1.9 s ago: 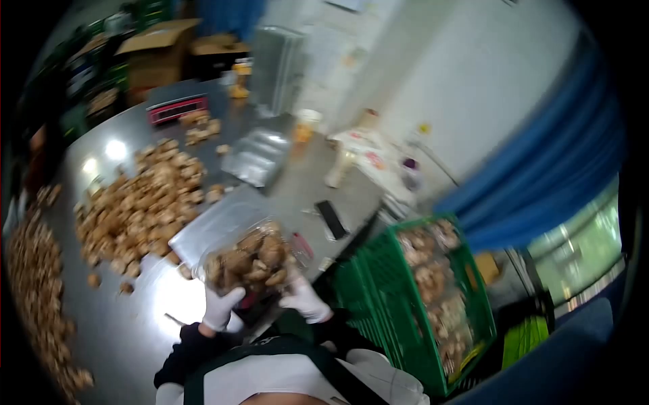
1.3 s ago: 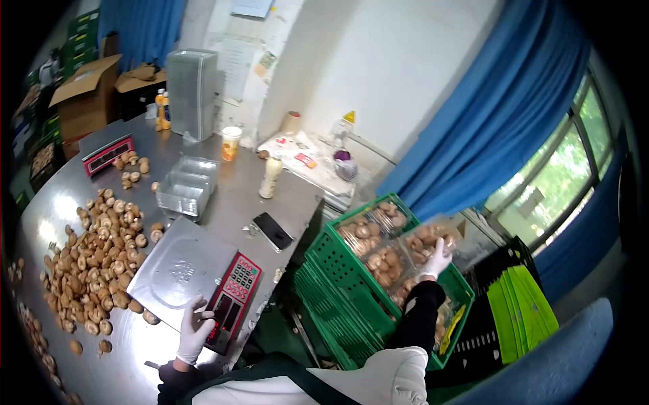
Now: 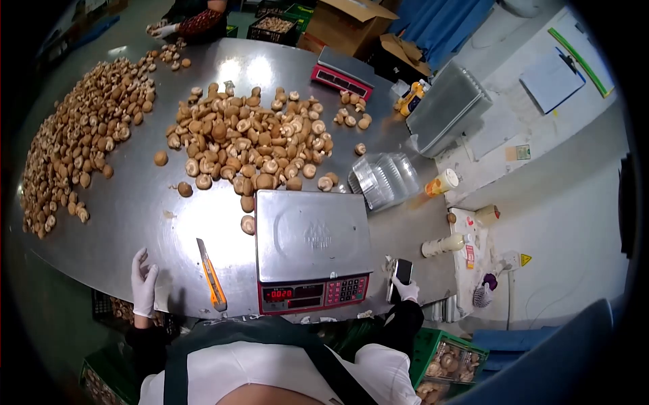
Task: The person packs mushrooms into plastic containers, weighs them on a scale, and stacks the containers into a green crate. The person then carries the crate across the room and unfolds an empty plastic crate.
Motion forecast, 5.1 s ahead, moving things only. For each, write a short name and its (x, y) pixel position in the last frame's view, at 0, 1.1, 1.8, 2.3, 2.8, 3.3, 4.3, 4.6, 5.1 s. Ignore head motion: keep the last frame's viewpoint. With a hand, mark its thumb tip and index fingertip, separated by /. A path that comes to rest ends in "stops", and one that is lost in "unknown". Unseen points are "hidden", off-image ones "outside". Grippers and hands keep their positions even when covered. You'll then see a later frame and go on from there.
left hand: (154, 267)/(144, 248) (158, 278)/(149, 264) (155, 275)/(135, 256) (151, 241)/(121, 221) (151, 239)/(122, 221) unknown
right hand: (392, 279)/(410, 281) (399, 302)/(406, 283) (398, 302)/(406, 282) (397, 304)/(406, 283) (397, 304)/(405, 283) (397, 304)/(409, 281) (402, 284)/(406, 282) (401, 285)/(404, 280) (399, 290)/(403, 281)

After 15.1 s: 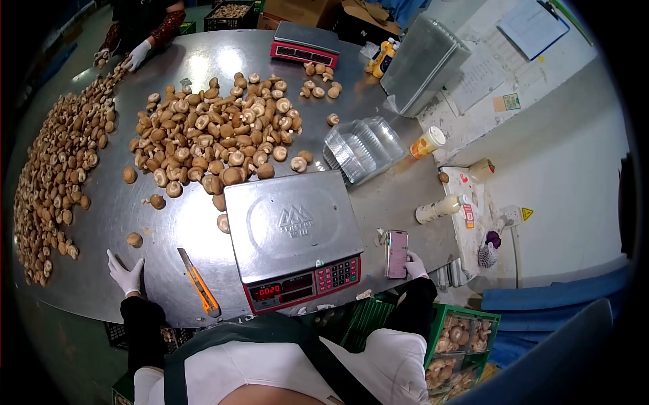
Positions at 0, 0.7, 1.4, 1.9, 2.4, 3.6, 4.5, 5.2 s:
clear plastic clamshell container: hidden hidden hidden (362, 148) (361, 152) (309, 228) stops
brown mushroom: (134, 240) (134, 240) (134, 240) (134, 240) (134, 240) (134, 228) (121, 170) hidden
handful of brown mushrooms: hidden hidden hidden hidden hidden hidden (153, 174) (155, 190)
right hand: (402, 265)/(402, 251) (403, 265)/(403, 250) (412, 251)/(411, 242) (357, 153)/(360, 145) (344, 158)/(348, 160) (191, 276)/(179, 257) (162, 172)/(169, 153) (162, 214)/(175, 173)

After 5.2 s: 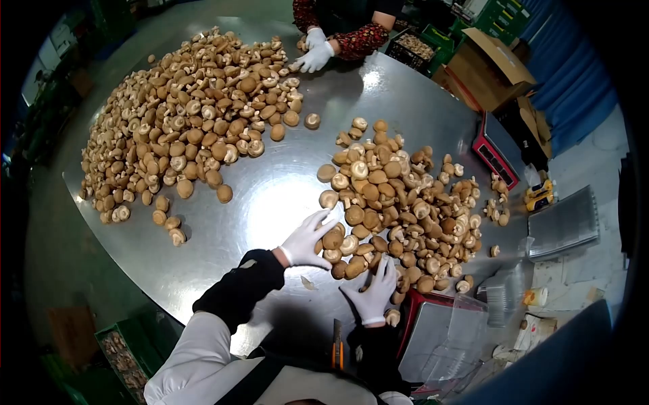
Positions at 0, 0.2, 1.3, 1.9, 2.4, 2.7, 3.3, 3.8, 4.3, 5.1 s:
handful of brown mushrooms: (345, 253) (347, 250) (355, 259) (442, 343) (462, 364) (454, 370) (441, 374) (441, 374) (441, 374) hidden
brown mushroom: hidden hidden hidden hidden hidden hidden (370, 270) (322, 263) (294, 300) (449, 385)
brown mushroom: hidden hidden hidden hidden hidden hidden (400, 312) (388, 287) (378, 313) (466, 371)
left hand: (331, 268)/(339, 219) (341, 269)/(352, 230) (358, 278)/(364, 245) (440, 363)/(466, 331) (451, 379)/(476, 363) (442, 387)/(464, 375) (373, 300)/(381, 273) (332, 273)/(328, 258) (308, 306)/(303, 293) (446, 391)/(465, 379)
right hand: (345, 286)/(385, 259) (343, 272)/(375, 239) (355, 277)/(369, 259) (438, 365)/(462, 352) (450, 377)/(472, 362) (465, 377)/(474, 364) (382, 331)/(397, 316) (380, 294)/(401, 282) (377, 318)/(387, 306) (462, 376)/(473, 365)

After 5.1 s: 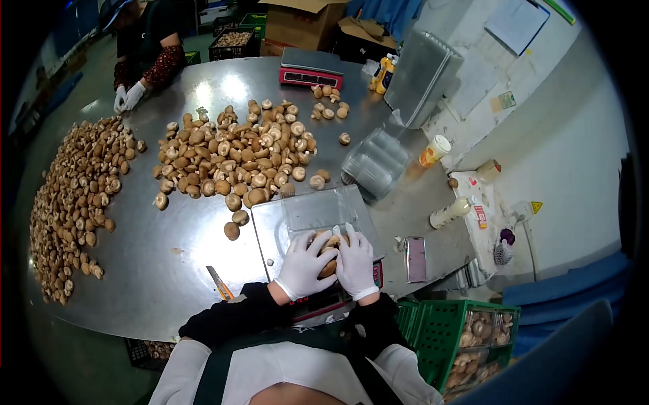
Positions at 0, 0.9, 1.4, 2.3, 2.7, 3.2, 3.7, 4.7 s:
clear plastic clamshell container: (322, 238) (322, 238) (322, 238) (322, 238) (326, 244) (304, 249) (305, 251) (277, 291)
brown mushroom: hidden hidden (305, 249) (211, 205) stops
left hand: (333, 275)/(337, 248) (275, 239)/(264, 212) (323, 249)/(324, 220) (208, 227)/(194, 214) (280, 279)/(269, 255) (254, 263)/(263, 267) (270, 277)/(267, 272) (246, 283)/(239, 264)
right hand: (342, 250)/(342, 231) (353, 256)/(352, 240) (343, 264)/(344, 246) (390, 241)/(390, 228) (374, 222)/(374, 211) (344, 255)/(342, 240) (342, 270)/(341, 266) (318, 270)/(320, 267)

